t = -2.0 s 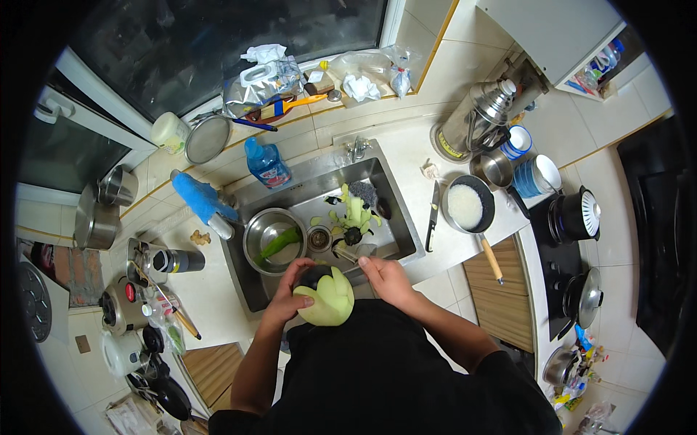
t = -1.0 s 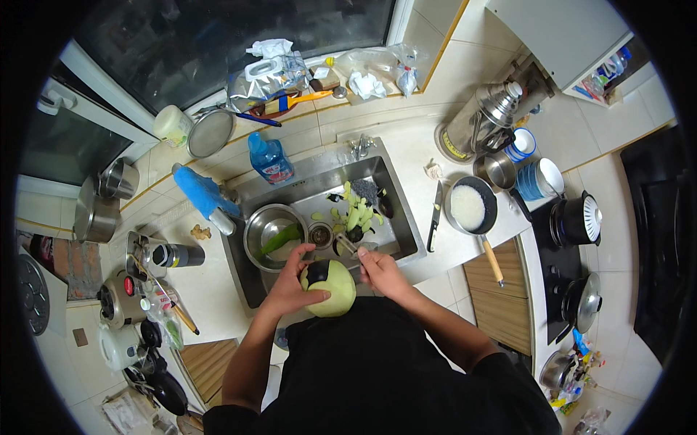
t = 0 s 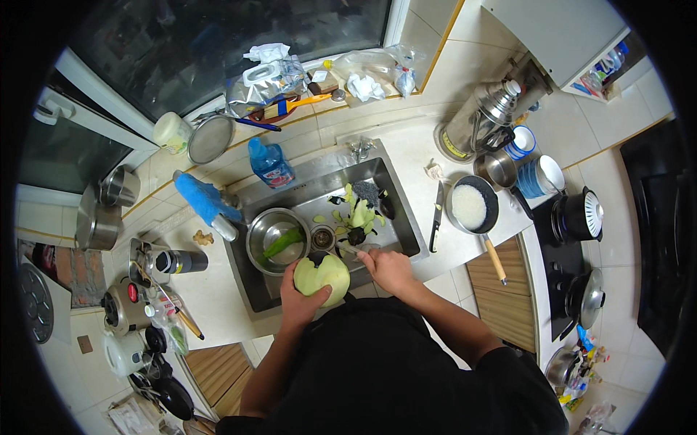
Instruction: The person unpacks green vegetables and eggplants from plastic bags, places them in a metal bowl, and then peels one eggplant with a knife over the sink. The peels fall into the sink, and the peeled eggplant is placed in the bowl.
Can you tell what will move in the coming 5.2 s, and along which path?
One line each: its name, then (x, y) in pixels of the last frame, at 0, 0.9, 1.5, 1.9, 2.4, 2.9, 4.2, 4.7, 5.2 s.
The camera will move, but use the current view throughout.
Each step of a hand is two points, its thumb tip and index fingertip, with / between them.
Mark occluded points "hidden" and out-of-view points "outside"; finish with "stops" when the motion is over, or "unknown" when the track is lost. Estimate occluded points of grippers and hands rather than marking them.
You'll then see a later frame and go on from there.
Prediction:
round peeled eggplant: (321, 279) (319, 280) (325, 292) (313, 292) (319, 301) (323, 302) (280, 256) (286, 256) (281, 252)
metal vegetable peeler: (350, 249) (326, 271) (345, 262) (334, 292) (339, 264) (346, 254) (376, 263) (392, 267) (408, 270)
long green pepper: (283, 243) (283, 243) (283, 243) (283, 243) (283, 243) (283, 243) (283, 243) (283, 243) (294, 226)
left hand: (327, 287)/(306, 261) (325, 297)/(308, 262) (326, 316)/(320, 282) (327, 309)/(291, 288) (325, 328)/(304, 299) (309, 309)/(307, 309) (272, 247)/(269, 261) (284, 248)/(270, 250) (306, 241)/(297, 232)
right hand: (361, 253)/(374, 263) (339, 270)/(353, 273) (355, 261)/(367, 273) (347, 294)/(361, 296) (350, 271)/(364, 280) (358, 261)/(365, 277) (385, 268)/(383, 288) (401, 277)/(409, 274) (409, 281)/(416, 283)

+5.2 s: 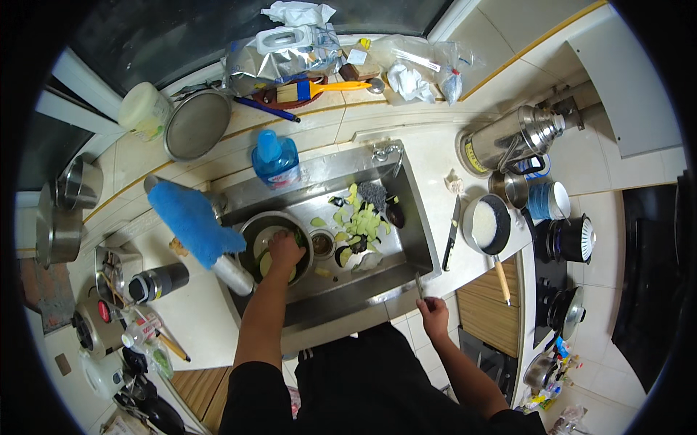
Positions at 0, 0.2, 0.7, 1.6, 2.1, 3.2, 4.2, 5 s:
long green pepper: (296, 237) (300, 245) (325, 286) (403, 377) (417, 376) (440, 349) (427, 329) (438, 292)
left hand: (301, 247)/(291, 235) (297, 245)/(292, 238) (328, 275)/(310, 251) (371, 313)/(362, 296) (359, 324)/(359, 309) (359, 311)/(371, 287) (375, 304)/(370, 297) (383, 296)/(374, 263)
right hand: (419, 300)/(425, 301) (423, 300)/(430, 294) (377, 294)/(392, 264) (346, 314)/(346, 292) (364, 325)/(355, 302) (374, 323)/(359, 291) (374, 294)/(377, 268) (394, 269)/(401, 253)

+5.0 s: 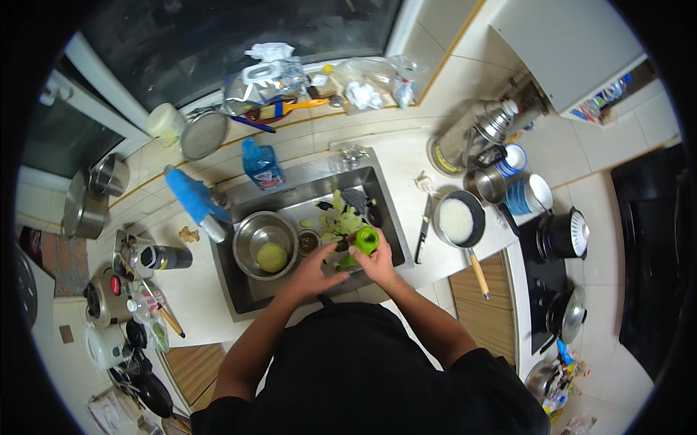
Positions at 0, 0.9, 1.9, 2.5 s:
long green pepper: (360, 246) (313, 260) (271, 262) (280, 259)
left hand: (344, 274)/(337, 246) (251, 243)/(260, 242) (235, 211)/(246, 207) (252, 226)/(257, 224)
right hand: (352, 248)/(358, 235) (305, 250)/(308, 242) (266, 250)/(260, 243) (267, 227)/(263, 245)

